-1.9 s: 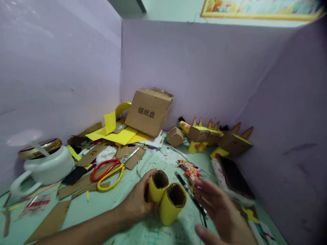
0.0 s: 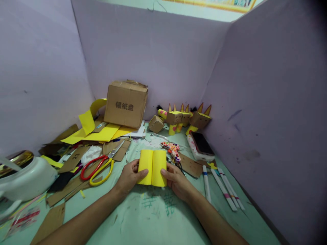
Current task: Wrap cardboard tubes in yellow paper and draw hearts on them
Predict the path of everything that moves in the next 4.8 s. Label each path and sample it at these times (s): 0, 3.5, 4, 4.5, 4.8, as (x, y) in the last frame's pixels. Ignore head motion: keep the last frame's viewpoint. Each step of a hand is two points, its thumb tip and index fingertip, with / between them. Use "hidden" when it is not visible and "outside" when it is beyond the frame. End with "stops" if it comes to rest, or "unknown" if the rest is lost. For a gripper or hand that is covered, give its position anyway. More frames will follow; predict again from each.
yellow paper-wrapped cardboard tube: (146, 167) (132, 152) (135, 135) stops
yellow paper-wrapped cardboard tube: (159, 168) (141, 160) (146, 142) stops
left hand: (152, 169)/(148, 161) (133, 166)/(136, 151) (135, 151)/(139, 136) (107, 149)/(107, 151) (104, 149)/(102, 163)

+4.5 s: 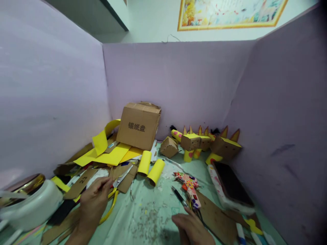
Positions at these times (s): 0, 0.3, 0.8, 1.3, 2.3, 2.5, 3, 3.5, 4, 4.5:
yellow paper-wrapped cardboard tube: (145, 163) (145, 163) (145, 163) (145, 163) (145, 163) (145, 163) (147, 162) (158, 212) (161, 226) outside
yellow paper-wrapped cardboard tube: (156, 171) (156, 171) (156, 171) (156, 171) (171, 219) (178, 219) (179, 212) (177, 215) (185, 230) outside
left hand: (112, 180)/(112, 181) (108, 180)/(103, 199) unknown

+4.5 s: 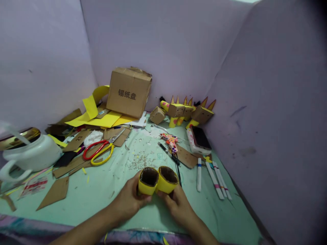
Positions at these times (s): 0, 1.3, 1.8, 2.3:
yellow paper-wrapped cardboard tube: (148, 182) (147, 180) (146, 172) (141, 146)
yellow paper-wrapped cardboard tube: (167, 180) (164, 182) (162, 171) (153, 148)
left hand: (155, 198)/(155, 180) (144, 196)/(147, 187) (149, 185)/(150, 176) (146, 147)/(147, 147)
right hand: (160, 189)/(159, 174) (164, 201)/(156, 182) (165, 186)/(158, 164) (154, 147)/(150, 140)

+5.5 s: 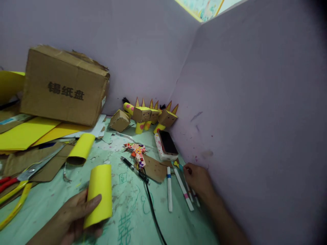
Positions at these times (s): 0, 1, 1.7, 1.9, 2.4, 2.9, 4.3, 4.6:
yellow paper-wrapped cardboard tube: hidden (97, 210) (102, 206) (104, 206) (95, 224) (103, 210) (100, 215) (100, 214)
blue heart cutout: (182, 168) (110, 192) (108, 195) (109, 195) (108, 195) (108, 195) (103, 204) (103, 204)
right hand: (186, 168)/(183, 170) (118, 197)/(111, 200) (112, 189)/(119, 193) (110, 190)/(119, 195) (109, 224)/(104, 211) (108, 191)/(108, 192) (100, 204)/(105, 195) (102, 202)/(103, 195)

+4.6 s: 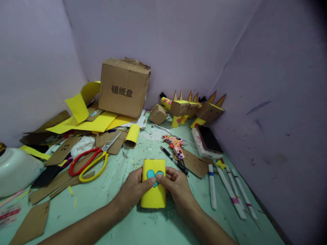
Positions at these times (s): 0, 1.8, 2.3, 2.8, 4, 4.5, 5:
yellow paper-wrapped cardboard tube: (154, 184) hidden hidden hidden (146, 174) hidden hidden
blue heart cutout: (155, 178) hidden hidden hidden (145, 166) hidden hidden
white marker with orange tip: (234, 187) (234, 187) (234, 187) (241, 178) (159, 197) (163, 205) (170, 190)
white marker cap: hidden hidden hidden hidden (161, 207) (167, 216) (246, 188)
right hand: (156, 175)/(154, 171) (217, 177)/(207, 166) (260, 200)/(252, 205) (255, 197)/(251, 204) (158, 210)/(159, 215) (164, 213)/(168, 233) (251, 194)/(242, 194)

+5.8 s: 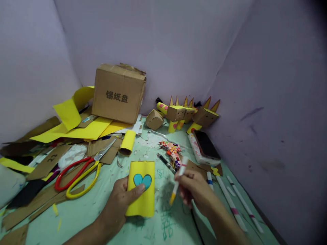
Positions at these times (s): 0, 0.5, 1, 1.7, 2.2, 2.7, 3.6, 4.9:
yellow paper-wrapped cardboard tube: (142, 189) (150, 196) (149, 198) (151, 199) (151, 200) (151, 200) (151, 200) (152, 198)
blue heart cutout: (143, 182) (150, 188) (151, 189) (153, 190) (151, 189) (151, 189) (152, 190) (154, 188)
white marker with orange tip: (178, 180) (173, 182) (184, 182) (186, 184) (180, 186) (176, 188) (177, 184) (179, 181)
left hand: (151, 185)/(149, 187) (158, 190)/(158, 191) (156, 188)/(157, 193) (161, 189)/(157, 199) (165, 191)/(156, 199) (161, 189)/(156, 198) (164, 189)/(157, 200) (161, 186)/(156, 195)
right hand: (171, 179)/(175, 184) (155, 183)/(166, 180) (171, 174)/(175, 177) (166, 183)/(162, 184) (161, 185)/(158, 188) (157, 190)/(153, 194) (160, 185)/(155, 187) (163, 181)/(159, 181)

